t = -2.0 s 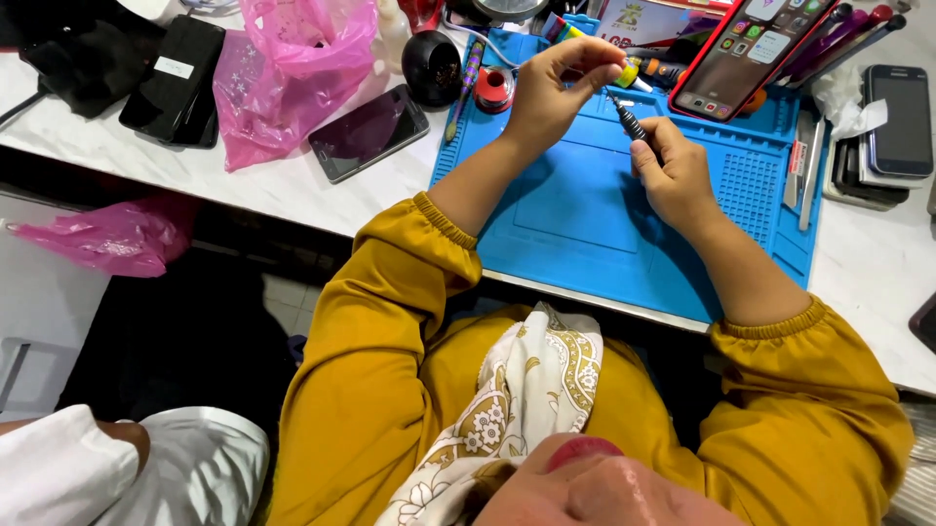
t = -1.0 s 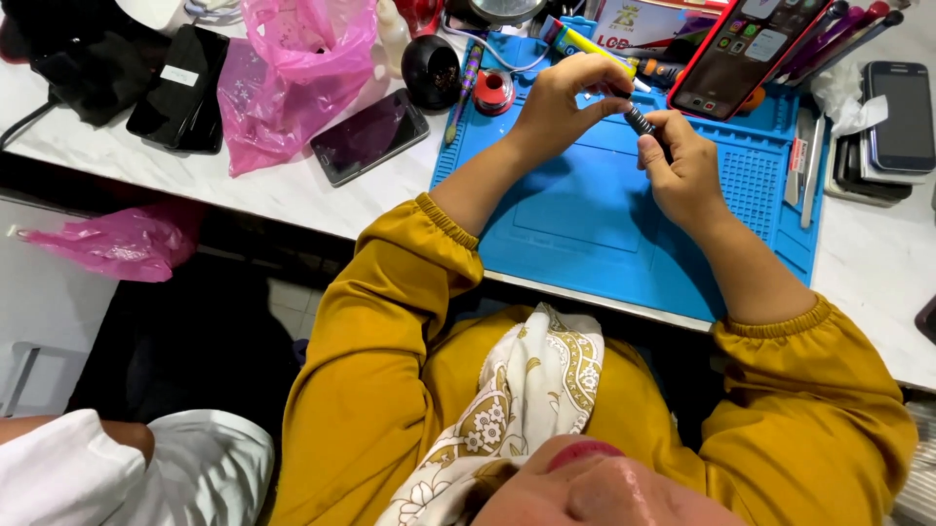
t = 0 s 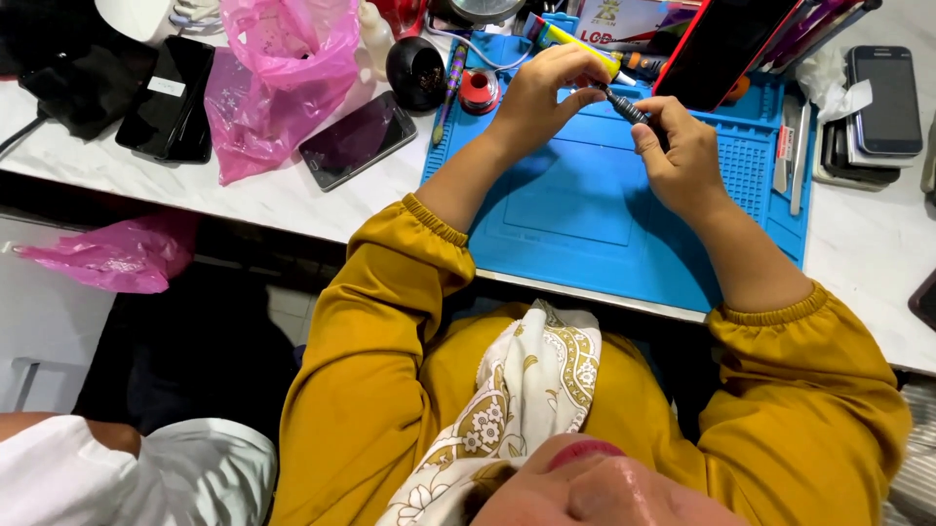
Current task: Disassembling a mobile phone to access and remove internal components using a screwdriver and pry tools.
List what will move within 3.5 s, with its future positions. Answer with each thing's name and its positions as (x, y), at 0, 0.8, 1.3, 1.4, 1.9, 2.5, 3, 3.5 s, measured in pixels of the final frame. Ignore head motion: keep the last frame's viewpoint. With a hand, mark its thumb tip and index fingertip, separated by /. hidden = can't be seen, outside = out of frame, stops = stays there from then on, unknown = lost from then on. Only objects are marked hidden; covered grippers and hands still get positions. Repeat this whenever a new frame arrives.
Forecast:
left hand: (608, 93)/(605, 83) (600, 79)/(596, 70) (603, 83)/(602, 61) (603, 83)/(602, 64) (603, 86)/(603, 72) (604, 90)/(602, 81) (608, 98)/(605, 94) (598, 74)/(596, 73)

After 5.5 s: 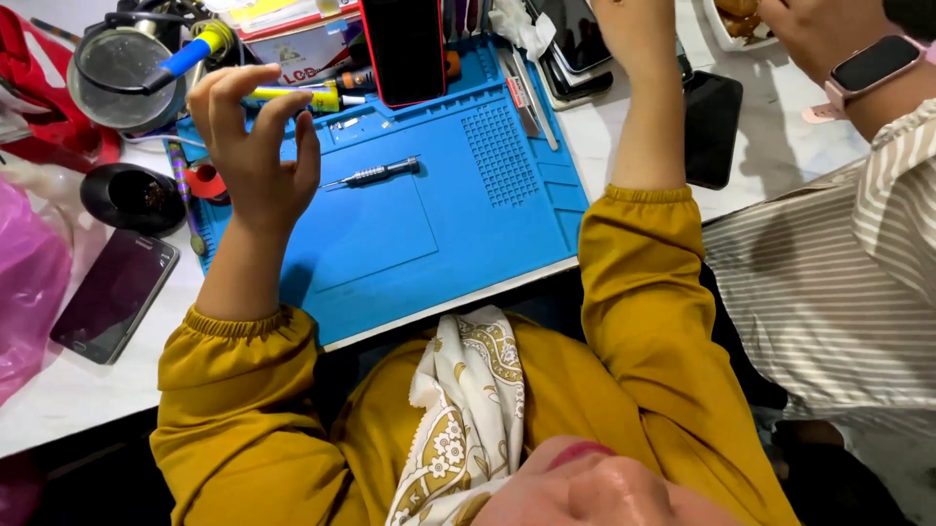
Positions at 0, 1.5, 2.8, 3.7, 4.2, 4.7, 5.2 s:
tiny phone component: (304, 107) (293, 111) (296, 115) (302, 115) (309, 115) (340, 127) hidden
white smartphone: hidden (580, 42) (580, 42) (584, 50) (572, 43) (554, 35) (400, 164)
left hand: (296, 105)/(307, 101) (285, 109)/(294, 109) (288, 115)/(300, 111) (291, 116)/(304, 113) (299, 117)/(313, 116) (337, 126)/(346, 122) (413, 213)/(399, 124)
right hand: outside outside (577, 21)/outside (564, 46)/(589, 7) unknown

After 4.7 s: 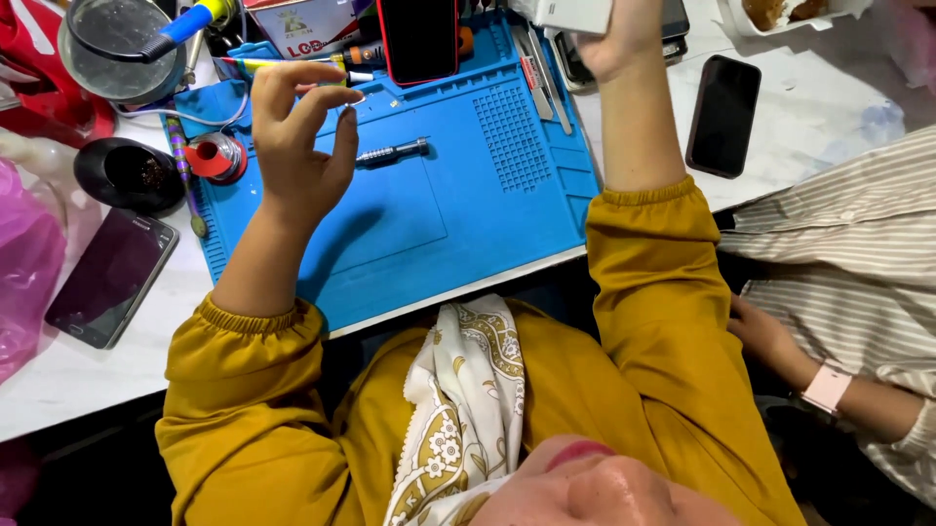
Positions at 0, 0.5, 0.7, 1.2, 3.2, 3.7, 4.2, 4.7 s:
white smartphone: (573, 12) (412, 145) (399, 134) (342, 108) hidden hidden hidden hidden
black phone with orange sticker: (582, 42) (582, 42) (582, 42) (582, 42) (582, 42) (582, 42) (571, 45) (564, 70)
left hand: (349, 103)/(358, 98) (425, 196)/(411, 102) (419, 189)/(400, 87) (372, 115)/(328, 82) (414, 142)/(432, 144) (420, 153)/(432, 150) (417, 151)/(428, 147) (412, 150)/(416, 145)
right hand: outside (430, 145)/(392, 116) (412, 139)/(406, 113) (416, 109)/(408, 105) (829, 120)/(842, 84) unknown

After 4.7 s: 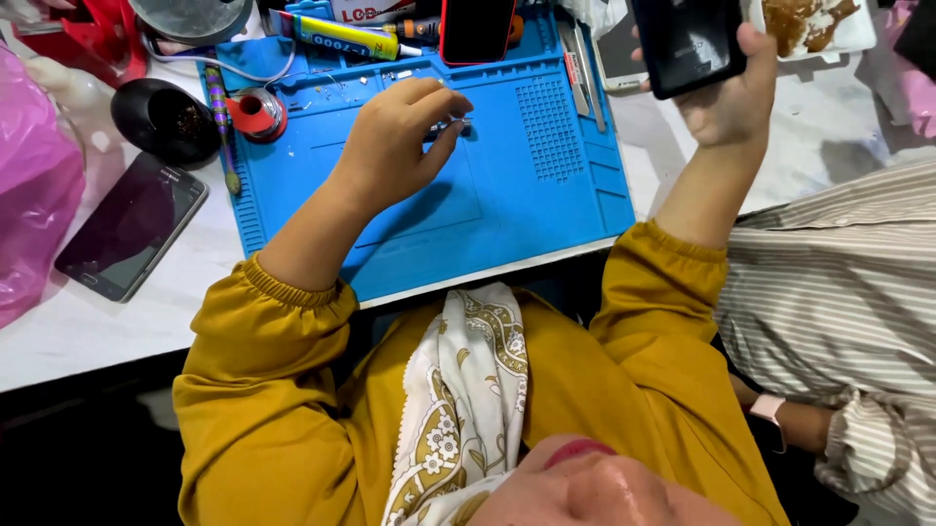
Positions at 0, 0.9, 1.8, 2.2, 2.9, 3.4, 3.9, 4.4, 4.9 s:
black phone with orange sticker: (690, 32) (410, 192) (440, 97) (450, 108) (427, 106) (375, 105) (331, 110) (389, 99) (413, 90)
flat metal pry tool with red label: (573, 69) (573, 69) (573, 69) (585, 61) (679, 55) (507, 54) (480, 71) (496, 131) (495, 187)
left hand: (458, 119)/(464, 114) (385, 102)/(487, 47) (439, 76)/(411, 32) (379, 73)/(418, 33) (409, 55)/(415, 50) (409, 52)/(414, 59) (411, 56)/(409, 60) (406, 57)/(407, 60) (439, 69)/(405, 64)
right hand: (741, 29)/(668, 1) (575, 98)/(577, 73) (579, 99)/(595, 73) (579, 93)/(590, 59) (622, 56)/(650, 35) (455, 63)/(469, 57) (441, 64)/(455, 62) (464, 113)/(468, 121) (470, 126)/(470, 135)

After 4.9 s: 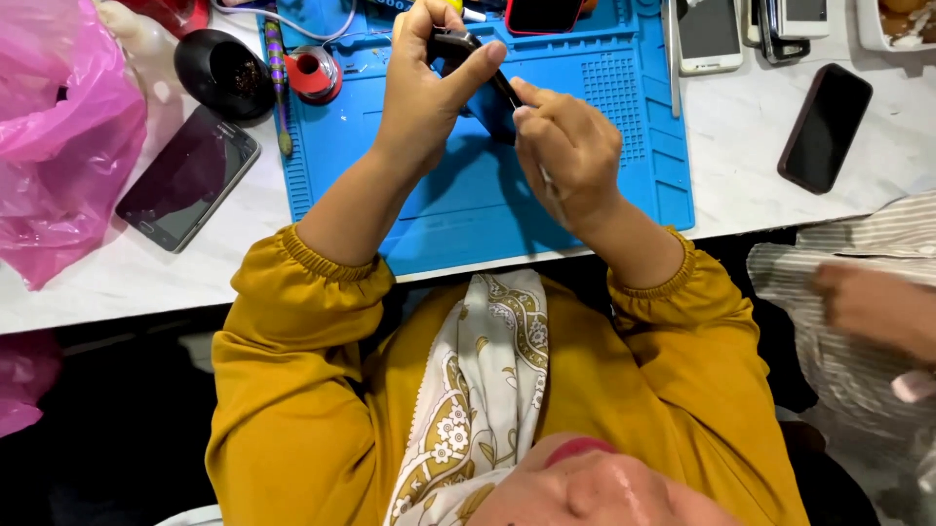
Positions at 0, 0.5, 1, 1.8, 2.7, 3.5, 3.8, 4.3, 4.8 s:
black phone with orange sticker: (486, 85) (489, 99) (485, 94) (472, 77) (485, 89) (475, 74) (481, 78) (462, 80) (495, 85)
flat metal pry tool with red label: (550, 187) (569, 196) (591, 149) (577, 214) (573, 238) (596, 215) (600, 218) (559, 210) (620, 177)
left hand: (496, 49)/(460, 42) (499, 57)/(462, 41) (476, 48)/(442, 36) (437, 33)/(417, 19) (499, 94)/(496, 16) (451, 50)/(523, 41) (454, 56)/(523, 47) (451, 75)/(490, 27) (467, 61)/(530, 69)
right hand: (523, 114)/(523, 123) (541, 143)/(540, 149) (539, 134)/(543, 137) (552, 155)/(548, 160) (550, 162)/(546, 174) (564, 158)/(569, 178) (563, 167)/(572, 185) (567, 131)/(556, 174) (571, 130)/(577, 146)

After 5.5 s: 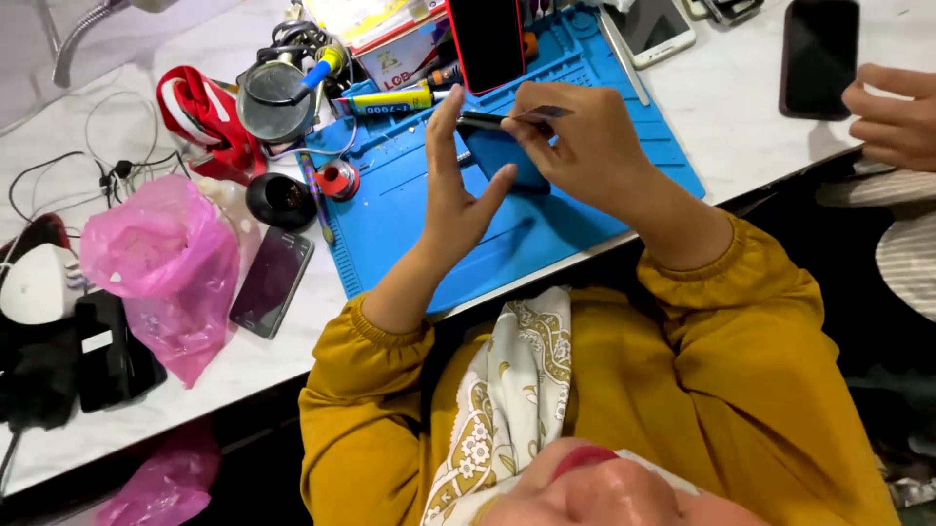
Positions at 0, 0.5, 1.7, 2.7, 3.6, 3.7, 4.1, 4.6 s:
black phone with orange sticker: (503, 152) (494, 176) (471, 164) (450, 165) (443, 157) stops
flat metal pry tool with red label: (538, 114) (560, 137) (546, 146) (530, 161) (502, 232) (501, 194) (505, 227) (510, 212)
left hand: (508, 161)/(466, 102) (507, 179)/(494, 156) (436, 139)/(439, 135) (425, 131)/(418, 138) (416, 127)/(410, 140) (413, 128)/(409, 142) (422, 125)/(411, 141) (424, 126)/(413, 143)
right hand: (504, 122)/(518, 130) (507, 129)/(510, 145) (484, 141)/(486, 138) (473, 154)/(477, 153) (479, 171)/(474, 183) stops

